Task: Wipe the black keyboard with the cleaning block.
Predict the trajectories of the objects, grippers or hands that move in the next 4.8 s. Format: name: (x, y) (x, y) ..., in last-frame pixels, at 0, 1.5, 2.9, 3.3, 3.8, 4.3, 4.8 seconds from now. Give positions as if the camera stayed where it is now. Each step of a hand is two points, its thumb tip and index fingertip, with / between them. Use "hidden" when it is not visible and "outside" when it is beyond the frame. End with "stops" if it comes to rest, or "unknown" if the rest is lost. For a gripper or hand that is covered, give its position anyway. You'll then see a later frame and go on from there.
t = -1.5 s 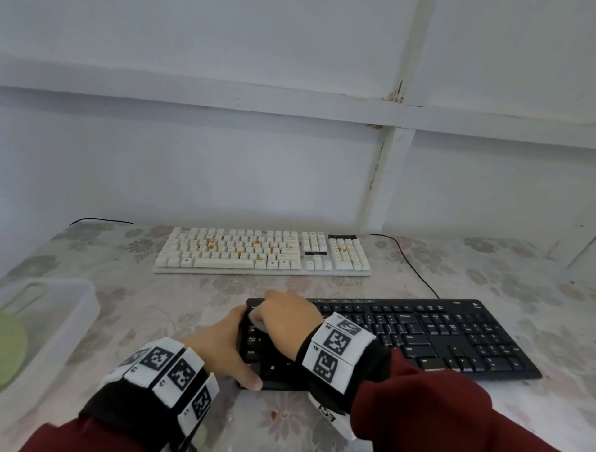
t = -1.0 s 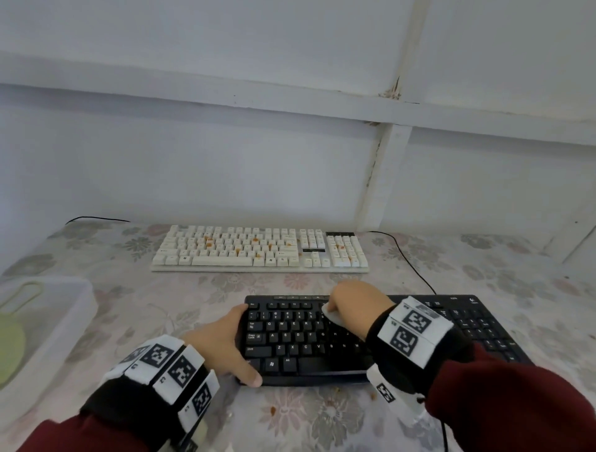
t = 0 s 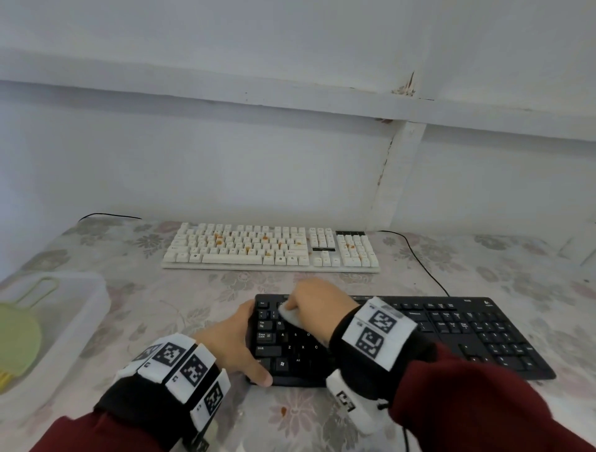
grey-white cleaning block: (289, 315) (403, 320) (391, 320) (438, 317) (477, 322) (445, 318) (495, 321)
left hand: (271, 381)/(265, 300) (273, 389)/(265, 304) (271, 383)/(265, 303) (273, 395)/(268, 306) stops
right hand: (282, 302)/(297, 320) (392, 304)/(398, 319) (391, 307)/(407, 320) (433, 301)/(428, 305) (471, 311)/(464, 316) (438, 307)/(439, 314) (485, 308)/(475, 311)

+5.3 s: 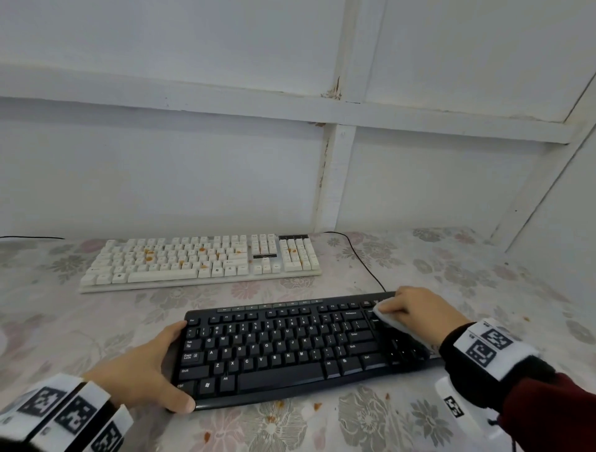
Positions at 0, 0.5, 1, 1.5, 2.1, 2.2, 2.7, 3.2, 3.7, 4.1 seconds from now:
grey-white cleaning block: (391, 319) (376, 307) (186, 351) (279, 338) (201, 350) (224, 345) (193, 342) (268, 339) (295, 338) (346, 336)
left hand: (193, 418)/(198, 321) (192, 423)/(199, 323) (194, 404)/(197, 320) (194, 404)/(196, 320) (193, 405)/(195, 322) (195, 405)/(196, 321) (192, 403)/(197, 324) (190, 410)/(196, 320) (192, 420)/(199, 322) (191, 423)/(198, 321)
right hand: (384, 305)/(384, 314) (357, 292)/(355, 292) (189, 340)/(195, 343) (280, 327)/(291, 342) (209, 339)/(212, 345) (231, 334)/(237, 344) (194, 331)/(208, 348) (281, 332)/(281, 338) (302, 328)/(305, 338) (337, 317)/(345, 327)

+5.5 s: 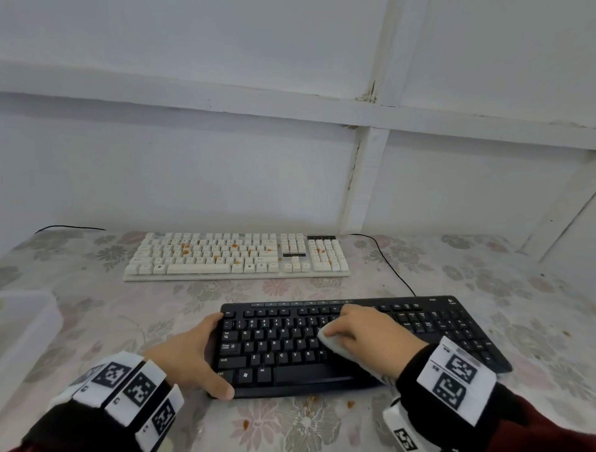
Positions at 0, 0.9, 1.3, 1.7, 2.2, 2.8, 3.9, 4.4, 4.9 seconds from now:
grey-white cleaning block: (335, 345) (418, 339) (457, 340) (409, 335) (470, 332) (446, 333) (231, 352) (316, 346) (234, 350)
left hand: (234, 410)/(234, 316) (232, 405)/(236, 315) (233, 406)/(233, 315) (232, 408)/(234, 314) (234, 402)/(233, 314) (234, 403)/(232, 313) (231, 402)/(231, 315) (233, 403)/(233, 313) (231, 397)/(232, 314)
right hand: (334, 326)/(331, 333) (414, 325)/(409, 331) (443, 323)/(447, 332) (405, 324)/(398, 329) (462, 314)/(449, 317) (435, 316)/(426, 316) (227, 337)/(239, 347) (309, 329)/(330, 340) (237, 335)/(245, 344)

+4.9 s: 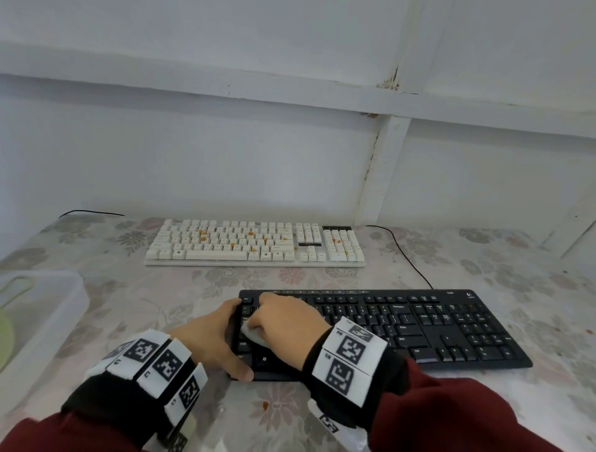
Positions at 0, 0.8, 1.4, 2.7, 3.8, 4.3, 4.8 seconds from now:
grey-white cleaning block: (253, 335) (241, 337) (340, 334) (374, 341) (437, 338) (490, 338) (478, 339)
right hand: (256, 320)/(263, 329) (240, 327)/(242, 333) (330, 312)/(329, 324) (371, 323)/(367, 330) (421, 318)/(413, 325) (475, 319)/(470, 326) (464, 327)/(455, 329)

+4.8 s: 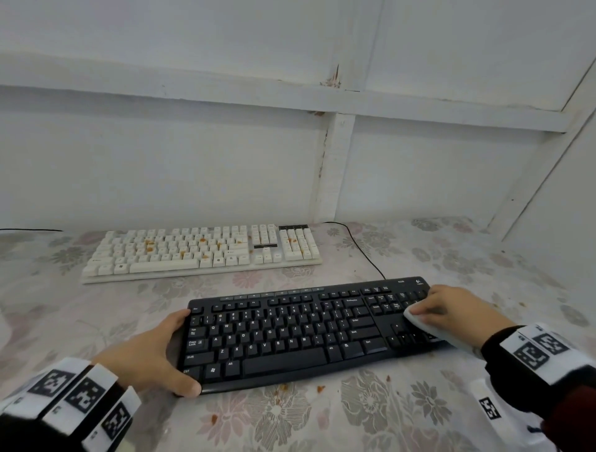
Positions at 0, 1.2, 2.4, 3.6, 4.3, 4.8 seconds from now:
grey-white cleaning block: (425, 323) (201, 353) (227, 357) (304, 340) (361, 335) (346, 346)
left hand: (197, 403)/(202, 310) (195, 407)/(201, 311) (200, 390)/(201, 310) (197, 405)/(200, 311) (198, 403)/(200, 309) (198, 398)/(199, 310)
right hand: (412, 313)/(404, 316) (197, 334)/(193, 343) (224, 336)/(231, 349) (297, 318)/(286, 325) (344, 313)/(333, 313) (338, 331)/(333, 336)

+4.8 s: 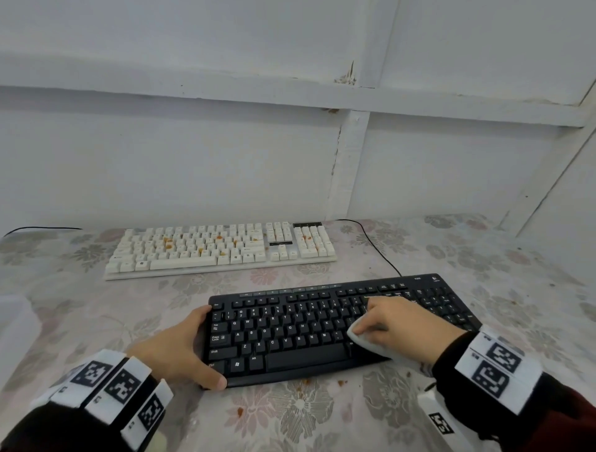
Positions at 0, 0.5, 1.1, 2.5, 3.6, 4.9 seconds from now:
grey-white cleaning block: (367, 342) (403, 329) (471, 323) (377, 322) (308, 357) (220, 372)
right hand: (359, 327)/(353, 332) (397, 312)/(384, 317) (451, 304)/(460, 317) (355, 305)/(349, 308) (302, 336)/(292, 346) (216, 359)/(200, 363)

